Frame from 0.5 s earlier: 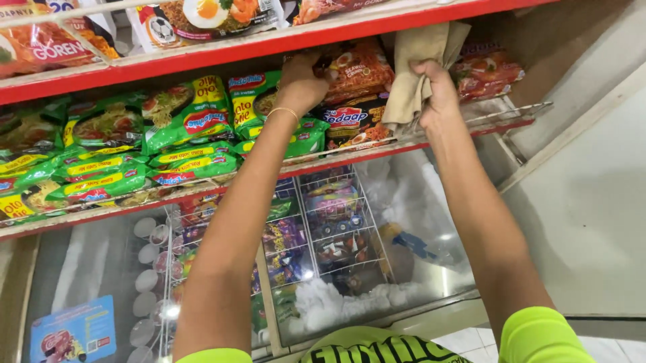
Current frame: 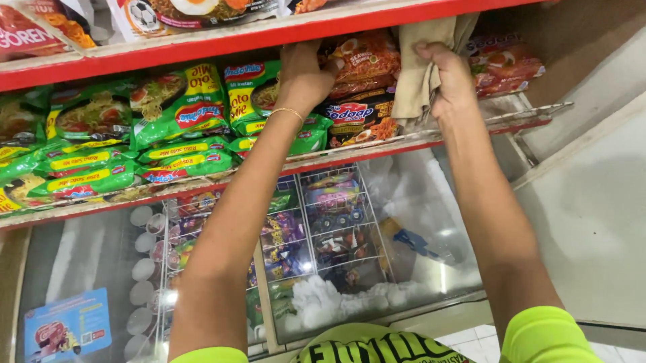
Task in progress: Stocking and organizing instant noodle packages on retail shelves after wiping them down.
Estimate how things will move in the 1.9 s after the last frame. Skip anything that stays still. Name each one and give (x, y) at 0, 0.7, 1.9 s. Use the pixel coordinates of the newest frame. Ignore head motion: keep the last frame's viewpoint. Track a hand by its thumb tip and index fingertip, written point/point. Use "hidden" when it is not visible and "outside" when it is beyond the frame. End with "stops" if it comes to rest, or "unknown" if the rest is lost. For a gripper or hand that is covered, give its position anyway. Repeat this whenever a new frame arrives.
beige folded cloth: (422, 63) (420, 66) (443, 82)
left hand: (334, 65)/(327, 45) (336, 65)/(335, 43) (349, 96)/(340, 64)
right hand: (426, 52)/(420, 45) (419, 53)/(414, 47) (442, 84)/(427, 75)

